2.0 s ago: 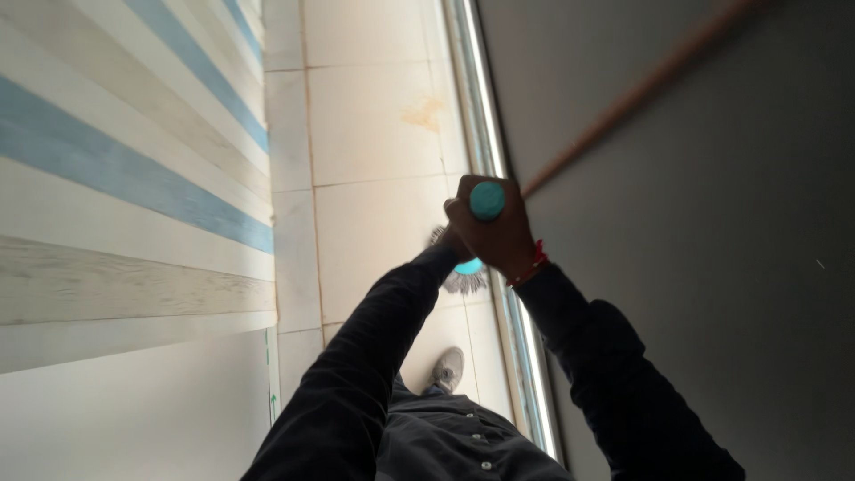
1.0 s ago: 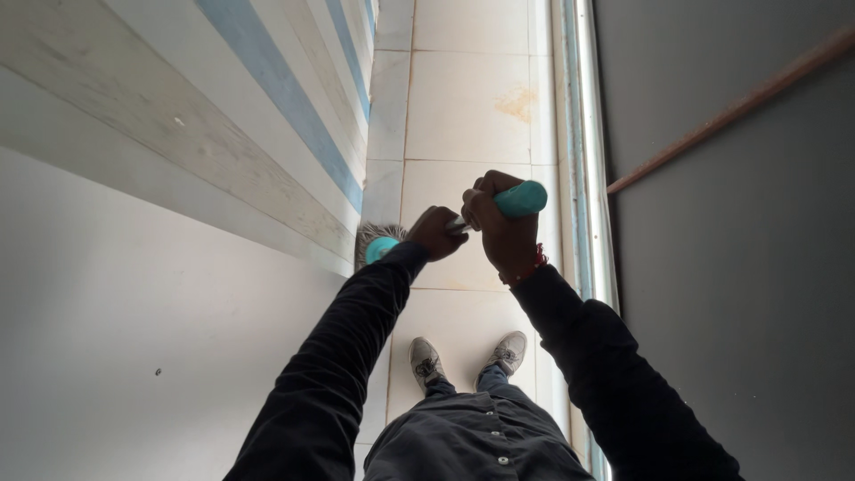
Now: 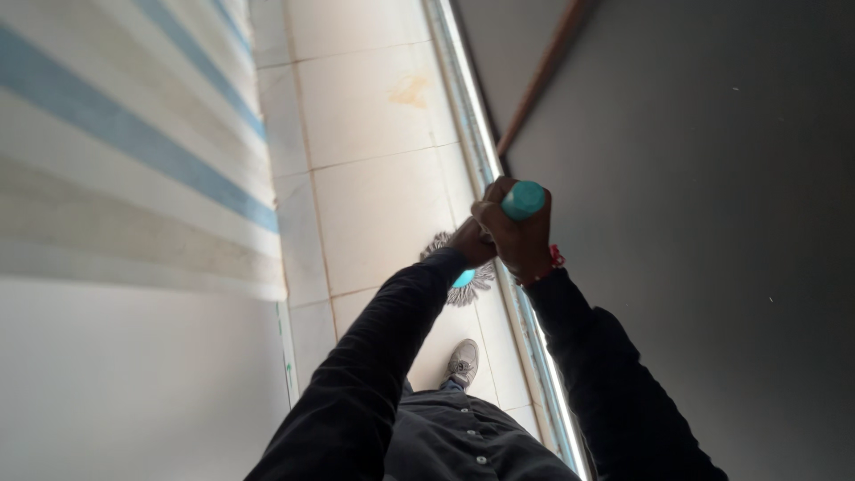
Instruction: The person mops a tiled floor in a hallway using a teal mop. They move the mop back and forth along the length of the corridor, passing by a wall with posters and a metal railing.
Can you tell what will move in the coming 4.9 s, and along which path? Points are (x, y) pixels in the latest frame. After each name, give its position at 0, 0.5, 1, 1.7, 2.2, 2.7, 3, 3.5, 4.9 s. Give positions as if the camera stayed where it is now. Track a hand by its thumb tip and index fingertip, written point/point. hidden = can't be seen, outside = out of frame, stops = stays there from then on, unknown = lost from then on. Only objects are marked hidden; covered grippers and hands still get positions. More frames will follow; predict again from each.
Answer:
teal spin mop: (484, 240) (408, 222) (460, 224) (346, 236) (443, 244) (442, 243) (370, 241) (318, 259) (445, 249)
left hand: (509, 240)/(508, 224) (434, 212)/(428, 203) (479, 230)/(474, 225) (379, 231)/(369, 232) (467, 239)/(456, 237) (467, 241)/(452, 234) (401, 243)/(387, 239) (354, 258)/(343, 264) (471, 249)/(467, 246)
right hand: (480, 206)/(489, 218) (380, 183)/(401, 196) (453, 190)/(466, 203) (309, 213)/(327, 227) (425, 216)/(437, 231) (427, 215)/(443, 230) (339, 216)/(362, 228) (287, 227)/(311, 241) (436, 220)/(444, 235)

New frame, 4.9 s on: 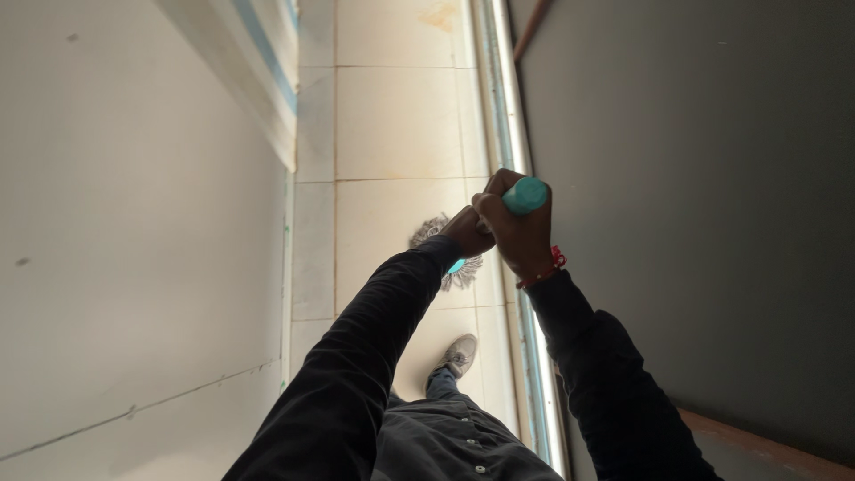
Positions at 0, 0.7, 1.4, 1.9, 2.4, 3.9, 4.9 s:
teal spin mop: (481, 230) (372, 226) (519, 218) (458, 217) (445, 197) (403, 152) (409, 149)
left hand: (502, 231)/(498, 228) (396, 230)/(389, 236) (537, 229)/(537, 221) (477, 227)/(467, 224) (460, 215)/(456, 214) (428, 169)/(424, 167) (433, 165)/(430, 164)
right hand: (485, 199)/(492, 215) (380, 204)/(398, 222) (538, 188)/(546, 204) (476, 194)/(492, 207) (465, 165)/(480, 180) (395, 105)/(410, 119) (414, 111)/(423, 126)

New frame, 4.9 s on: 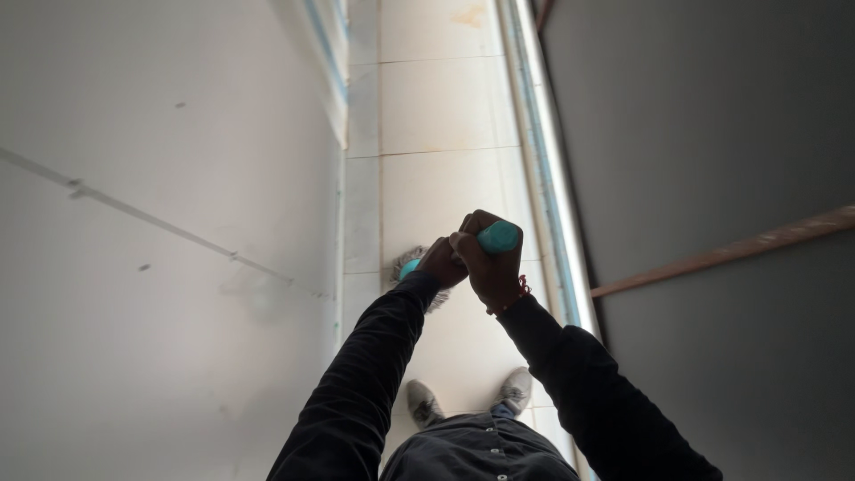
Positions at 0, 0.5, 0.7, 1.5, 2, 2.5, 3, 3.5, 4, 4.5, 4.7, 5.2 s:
teal spin mop: (452, 257) (429, 256) (459, 249) (491, 237) (426, 241) (412, 243) (467, 231) (481, 235) (404, 267) (403, 260) (426, 257) (477, 250)
left hand: (473, 259)/(469, 257) (452, 258)/(448, 257) (481, 250)/(479, 249) (516, 248)/(518, 237) (448, 247)/(445, 242) (432, 252)/(423, 257) (496, 241)/(494, 234) (506, 242)/(506, 237) (436, 254)/(431, 237) (433, 260)/(426, 260) (450, 259)/(451, 258) (506, 260)/(503, 255)
right hand: (459, 238)/(470, 254) (432, 230)/(443, 244) (456, 215)/(469, 229) (476, 193)/(486, 204) (409, 200)/(422, 217) (417, 210)/(433, 222) (455, 206)/(464, 216) (474, 206)/(484, 219) (371, 244)/(384, 253) (391, 243)/(407, 255) (424, 253)/(441, 266) (467, 240)/(477, 254)

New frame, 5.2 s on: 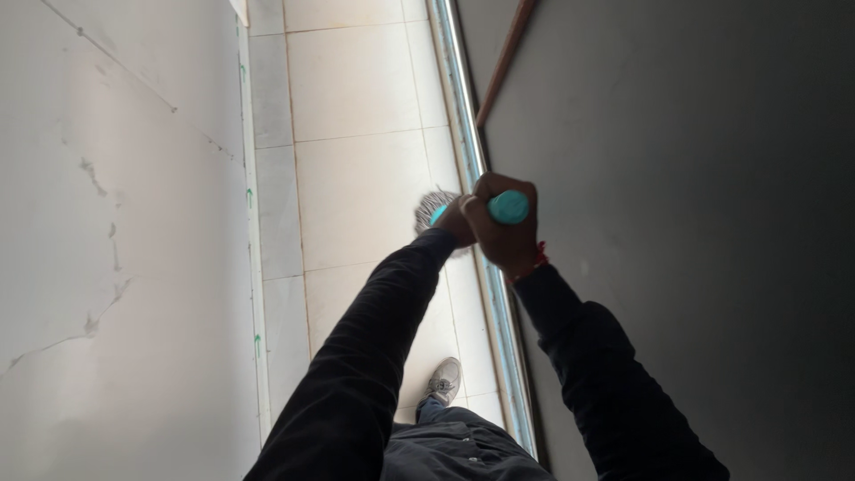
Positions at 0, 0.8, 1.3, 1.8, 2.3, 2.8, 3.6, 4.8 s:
teal spin mop: (470, 212) (317, 272) (324, 280) (449, 268) (443, 286) (324, 305) (322, 314) (445, 303)
left hand: (494, 221)/(490, 217) (360, 263)/(349, 272) (363, 268)/(354, 269) (474, 263)/(470, 253) (473, 278)/(469, 275) (362, 289)/(357, 295) (352, 305)/(345, 309) (470, 293)/(464, 294)
right hand: (470, 201)/(481, 215) (302, 259)/(323, 272) (301, 267)/(317, 283) (448, 268)/(457, 288) (434, 290)/(450, 301) (306, 307)/(326, 315) (315, 306)/(334, 318) (440, 317)/(457, 329)

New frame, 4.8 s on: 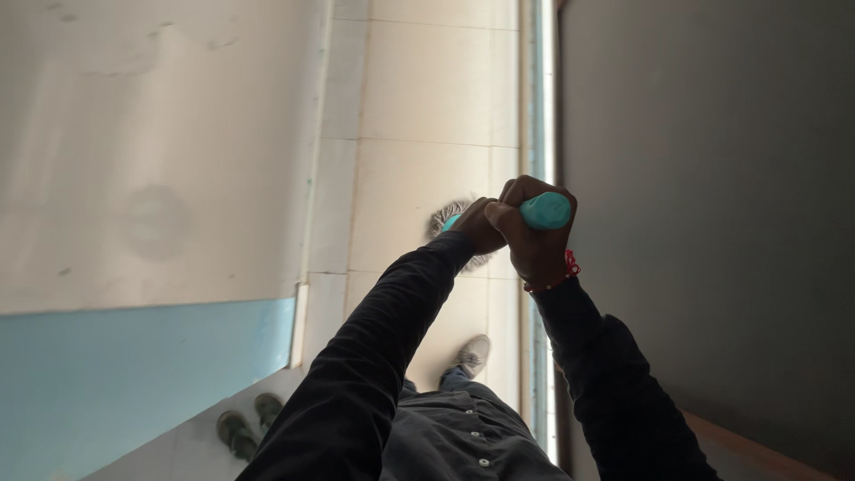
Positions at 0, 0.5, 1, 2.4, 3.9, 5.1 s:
teal spin mop: (492, 222) (349, 219) (364, 214) (418, 188) (456, 219) (436, 212)
left hand: (512, 227)/(505, 229) (381, 216)/(375, 221) (389, 222)/(381, 224) (434, 198)/(424, 194) (473, 220)/(474, 217) (454, 227)/(446, 223)
right hand: (496, 212)/(512, 226) (338, 209)/(352, 223) (363, 186)/(381, 200) (416, 154)/(436, 163) (440, 187)/(455, 197) (443, 192)/(463, 204)

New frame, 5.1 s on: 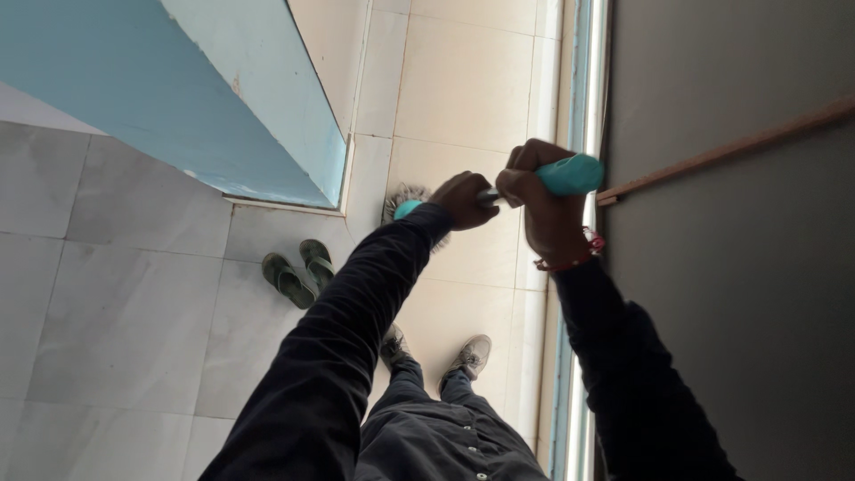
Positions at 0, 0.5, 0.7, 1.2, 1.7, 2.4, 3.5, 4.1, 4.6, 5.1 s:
teal spin mop: (485, 196) (461, 224) (513, 239) (547, 270) (367, 263) (327, 257) (255, 257) (370, 226) (510, 241) (602, 289)
dark green flip-flop: (286, 279) (286, 279) (286, 279) (286, 279) (195, 263) (186, 235) (192, 282) (231, 275) stops
dark green flip-flop: (318, 265) (318, 265) (318, 265) (318, 265) (234, 257) (215, 250) (205, 264) (233, 248) stops
left hand: (496, 212)/(486, 207) (467, 225)/(458, 228) (518, 240)/(507, 239) (560, 272)/(551, 273) (392, 256)/(384, 260) (367, 250)/(355, 254) (291, 244)/(282, 247) (399, 217)/(385, 223) (516, 245)/(505, 247) (605, 304)/(603, 295)
right hand: (507, 179)/(527, 195) (489, 226)/(507, 246) (551, 239)/(566, 263) (616, 268)/(630, 291) (393, 268)/(403, 283) (326, 255)/(340, 265) (235, 278)/(247, 281) (374, 228)/(396, 248) (537, 251)/(548, 275) (650, 281)/(654, 302)

